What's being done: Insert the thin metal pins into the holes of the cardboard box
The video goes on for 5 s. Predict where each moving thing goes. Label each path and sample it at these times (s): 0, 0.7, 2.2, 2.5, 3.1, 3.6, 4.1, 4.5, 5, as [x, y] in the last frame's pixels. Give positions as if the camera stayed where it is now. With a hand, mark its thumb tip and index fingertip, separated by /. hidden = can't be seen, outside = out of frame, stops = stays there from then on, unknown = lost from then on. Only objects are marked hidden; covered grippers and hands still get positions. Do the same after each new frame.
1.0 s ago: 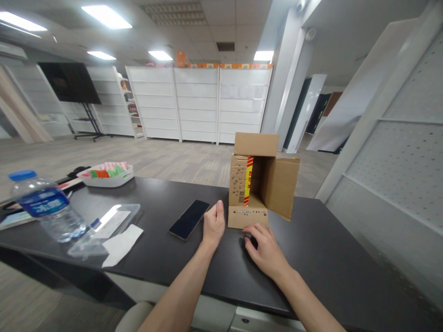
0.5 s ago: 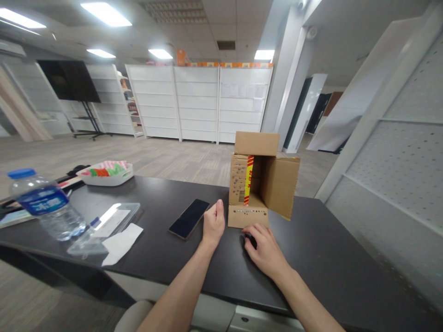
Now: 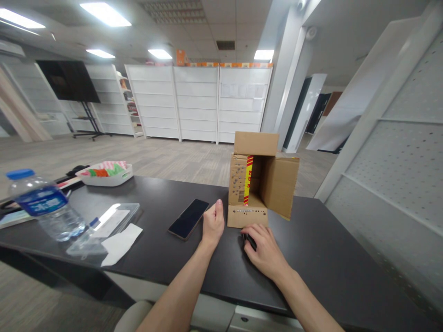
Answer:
thin dark metal pin: hidden hidden hidden [247, 235] [256, 209] [254, 210] [253, 210] [253, 211] hidden
right hand: [249, 241]/[241, 236] [245, 244]/[239, 242] [242, 237]/[239, 237] [249, 228]/[245, 231] [262, 207]/[256, 208] [260, 210]/[254, 209] [254, 212]/[251, 212] [255, 213]/[252, 212] [256, 215]/[253, 215]

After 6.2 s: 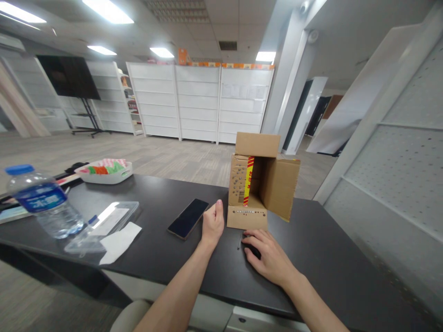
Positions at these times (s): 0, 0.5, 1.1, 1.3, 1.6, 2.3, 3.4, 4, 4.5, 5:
thin dark metal pin: hidden hidden hidden hidden hidden hidden hidden [243, 235] [259, 211] [257, 212]
right hand: [249, 249]/[242, 245] [242, 253]/[235, 240] [237, 256]/[230, 239] [239, 254]/[233, 242] [241, 250]/[235, 243] [251, 252]/[238, 240] [249, 251]/[239, 241] [249, 239]/[241, 236] [265, 212]/[259, 211] [262, 213]/[257, 211]

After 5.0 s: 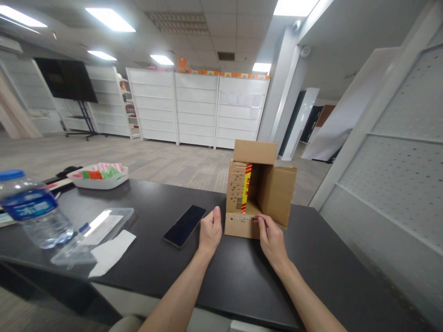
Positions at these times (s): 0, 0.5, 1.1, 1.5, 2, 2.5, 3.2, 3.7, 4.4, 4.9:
left hand: [219, 210]/[215, 224] [218, 209]/[214, 224] [218, 209]/[214, 223] [219, 209]/[214, 223] [222, 210]/[218, 224] [228, 218]/[227, 220] [234, 222]/[235, 218] [234, 221]/[234, 218] [235, 218]/[235, 217] [237, 218]/[237, 216]
right hand: [260, 220]/[255, 218] [258, 221]/[254, 220] [257, 222]/[253, 222] [257, 223]/[253, 223] [256, 224]/[253, 224] [256, 225]/[252, 225] [253, 228]/[250, 228] stops

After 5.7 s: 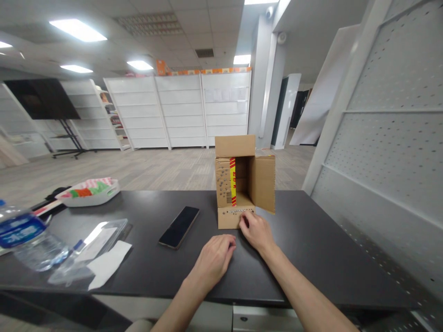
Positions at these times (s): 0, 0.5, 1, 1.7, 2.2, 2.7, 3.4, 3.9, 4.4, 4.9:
left hand: [232, 248]/[235, 248] [235, 250]/[239, 251] [236, 249]/[244, 244] [233, 248]/[238, 243] [232, 245]/[236, 240] [232, 245]/[236, 239] [214, 207]/[213, 213] stops
right hand: [244, 219]/[242, 220] [244, 219]/[243, 220] [244, 219]/[242, 220] [244, 219]/[243, 220] [244, 219]/[243, 220] [244, 219]/[243, 220] [244, 219]/[243, 221] [242, 219]/[240, 220] [231, 214]/[230, 212] [231, 214]/[230, 213]

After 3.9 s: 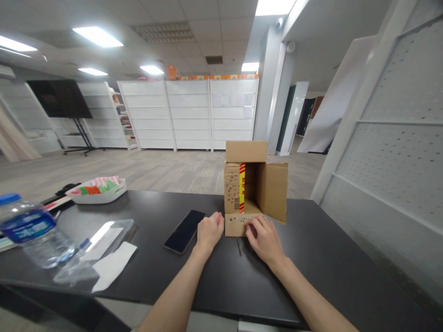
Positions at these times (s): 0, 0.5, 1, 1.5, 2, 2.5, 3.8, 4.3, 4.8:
thin dark metal pin: hidden hidden hidden hidden [240, 228] [241, 248] hidden hidden hidden
right hand: [251, 226]/[249, 228] [240, 221]/[238, 218] [239, 221]/[238, 220] [240, 220]/[239, 220] [243, 229]/[242, 230] [248, 256]/[246, 259] [242, 256]/[235, 256] [241, 255]/[235, 255] [242, 248]/[238, 247]

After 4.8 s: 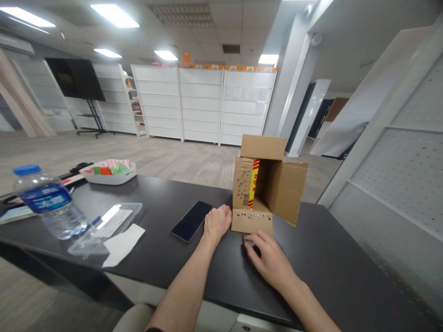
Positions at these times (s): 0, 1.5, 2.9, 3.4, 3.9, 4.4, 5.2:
right hand: [249, 244]/[244, 243] [248, 218]/[248, 217] [254, 250]/[252, 253] [252, 254]/[247, 256] [251, 253]/[245, 254] [250, 252]/[243, 250] [246, 252]/[239, 248]

